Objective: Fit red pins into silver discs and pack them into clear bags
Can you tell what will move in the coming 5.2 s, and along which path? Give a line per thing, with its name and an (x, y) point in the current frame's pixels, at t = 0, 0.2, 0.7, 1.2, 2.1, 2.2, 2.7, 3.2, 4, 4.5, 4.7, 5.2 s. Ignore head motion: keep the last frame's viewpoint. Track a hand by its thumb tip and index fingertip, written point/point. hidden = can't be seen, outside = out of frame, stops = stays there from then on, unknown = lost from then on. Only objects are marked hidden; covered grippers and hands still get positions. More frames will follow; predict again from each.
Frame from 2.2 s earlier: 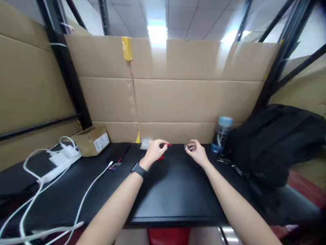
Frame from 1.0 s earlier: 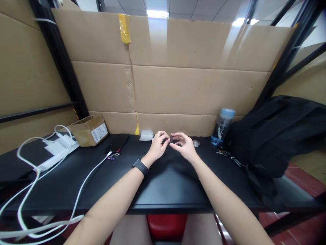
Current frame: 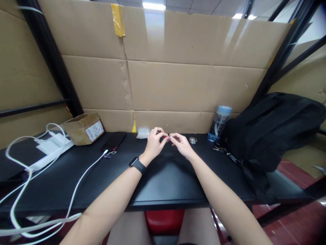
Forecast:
red pin: (168, 138) (167, 140) (174, 146) (174, 148) (176, 151) (179, 153) (177, 150) (178, 151) (178, 155) stops
silver disc: (169, 137) (171, 139) (171, 148) (176, 141) (174, 150) (179, 154) (177, 151) (177, 153) (177, 156) stops
left hand: (168, 137)/(168, 138) (165, 133)/(166, 135) (154, 134)/(157, 133) (156, 136)/(159, 136) (155, 136)/(157, 135) (154, 136)/(157, 135) (154, 136)/(156, 136) (152, 138)/(154, 138) (157, 144)/(156, 143) (157, 144)/(157, 144) (158, 145)/(157, 145) (157, 141)/(157, 142)
right hand: (170, 137)/(169, 140) (170, 138)/(170, 141) (175, 143)/(175, 144) (175, 142)/(175, 144) (179, 149)/(179, 151) (179, 149)/(180, 151) (178, 149)/(179, 150) (180, 148)/(180, 150) (188, 141)/(187, 138) (191, 140)/(193, 136) stops

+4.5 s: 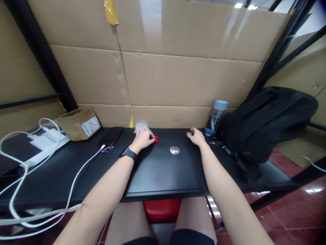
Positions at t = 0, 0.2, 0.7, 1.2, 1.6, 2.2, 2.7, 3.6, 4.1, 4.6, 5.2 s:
silver disc: (174, 150) (174, 150) (174, 150) (174, 150) (174, 150) (174, 150) (174, 150) (172, 147) (168, 137) (169, 136) (171, 135)
red pin: hidden hidden hidden (158, 131) (162, 130) (164, 131) (164, 136) (164, 139) (165, 137) (165, 136) (168, 135)
silver disc: (191, 133) (191, 133) (192, 133) (180, 130) (164, 130) (165, 130) (167, 135) (166, 138) (167, 137) (168, 136) (170, 134)
left hand: (155, 139)/(154, 139) (155, 139)/(155, 140) (154, 136)/(154, 137) (158, 131)/(158, 133) (162, 131)/(163, 132) (163, 131)/(163, 131) (161, 126)/(163, 128) (163, 138)/(164, 140) (165, 136)/(165, 137) (152, 130)/(152, 130) (136, 127)/(137, 128)
right hand: (188, 135)/(190, 131) (188, 135)/(189, 131) (189, 134)/(190, 131) (177, 131)/(180, 129) (164, 134)/(166, 130) (165, 133)/(167, 131) (167, 134)/(166, 136) (171, 146)/(172, 146) (167, 135)/(169, 134) (167, 137)/(168, 132) (169, 136)/(171, 131)

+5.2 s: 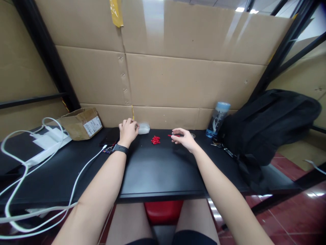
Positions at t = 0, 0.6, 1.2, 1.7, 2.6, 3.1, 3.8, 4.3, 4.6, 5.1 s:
silver disc: (173, 136) (174, 136) (177, 133) (185, 130) (182, 141) (180, 146) (179, 146) hidden hidden hidden
silver disc: (172, 135) (172, 136) (176, 133) (184, 130) (181, 141) (179, 146) (178, 146) hidden hidden hidden
clear plastic bag: (143, 127) (143, 127) (146, 125) (176, 150) (174, 144) (173, 142) (173, 142) (172, 143) (172, 144) (173, 146)
left hand: (138, 128)/(138, 128) (139, 129)/(140, 128) (142, 123)/(142, 123) (174, 154)/(173, 147) (175, 159)/(182, 155) (175, 159)/(181, 154) (176, 159)/(181, 154) (175, 159)/(181, 155) (173, 159)/(177, 156) (170, 150)/(171, 151)
right hand: (171, 137)/(172, 132) (172, 137)/(172, 132) (175, 133)/(177, 129) (180, 133)/(181, 128) (182, 155)/(182, 147) (186, 154)/(181, 147) (183, 150)/(180, 144) (179, 148)/(178, 142) (176, 145)/(175, 140) (171, 146)/(170, 141)

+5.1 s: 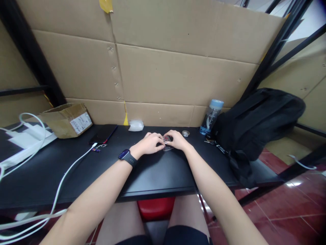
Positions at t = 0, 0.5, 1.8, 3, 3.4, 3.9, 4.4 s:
clear plastic bag: (167, 143) (165, 142) (165, 140) (163, 140) (164, 135) (149, 127) (150, 127)
left hand: (163, 147)/(165, 148) (162, 152)/(166, 150) (161, 140)/(158, 142) (154, 133)/(155, 134) (145, 134)/(145, 131) (143, 141)/(145, 138) (149, 141)/(149, 138)
right hand: (165, 143)/(164, 138) (166, 138)/(166, 136) (168, 139)/(170, 137) (168, 142)/(166, 141) (169, 141)/(165, 138) (158, 135)/(151, 130) (178, 132)/(176, 129)

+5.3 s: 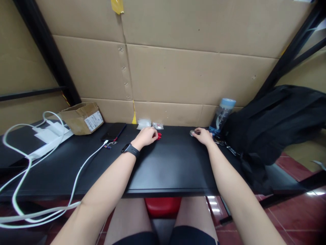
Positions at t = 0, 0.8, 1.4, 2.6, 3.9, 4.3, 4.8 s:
red pin: hidden (167, 130) (169, 130) (175, 138) (177, 141) stops
silver disc: (194, 133) (183, 127) (170, 129) (173, 141) (176, 143) stops
silver disc: hidden hidden hidden hidden (194, 132) (182, 126) (169, 127)
left hand: (157, 137)/(157, 139) (167, 129)/(166, 132) (168, 130)/(168, 132) (155, 134)/(156, 135) (159, 140)/(159, 143) (161, 130)/(163, 130) (167, 128)/(168, 129)
right hand: (193, 133)/(194, 132) (182, 131)/(184, 124) (170, 134)/(171, 129) (177, 137)/(177, 140) (193, 132)/(196, 130) (180, 129)/(184, 125) (168, 134)/(172, 126)

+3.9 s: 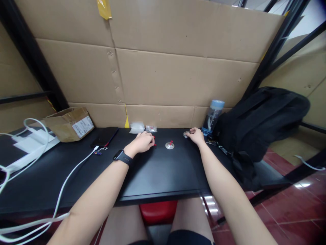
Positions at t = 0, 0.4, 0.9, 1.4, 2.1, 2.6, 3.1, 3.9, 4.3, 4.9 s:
silver disc: (170, 146) (170, 146) (170, 146) (170, 146) (170, 146) (170, 146) (170, 146) (168, 145) (165, 137) (164, 137)
red pin: hidden (156, 133) (159, 131) (160, 131) (162, 133) (163, 136) (163, 140) (159, 142) (161, 136) (162, 138)
silver disc: (187, 133) (174, 128) (161, 130) (161, 131) (163, 133) (164, 135) (162, 142) (162, 142) (164, 137) (163, 137)
left hand: (152, 143)/(152, 146) (154, 133)/(156, 133) (160, 131)/(161, 132) (159, 131)/(161, 132) (162, 134)/(162, 135) (162, 135)/(162, 137) unknown
right hand: (187, 134)/(189, 131) (173, 131)/(177, 127) (160, 136)/(164, 129) (161, 137)/(164, 131) (164, 135)/(164, 135) (165, 136)/(164, 138) (166, 138)/(165, 140) (171, 142)/(170, 144) (165, 136)/(167, 137) (164, 140)/(163, 135)

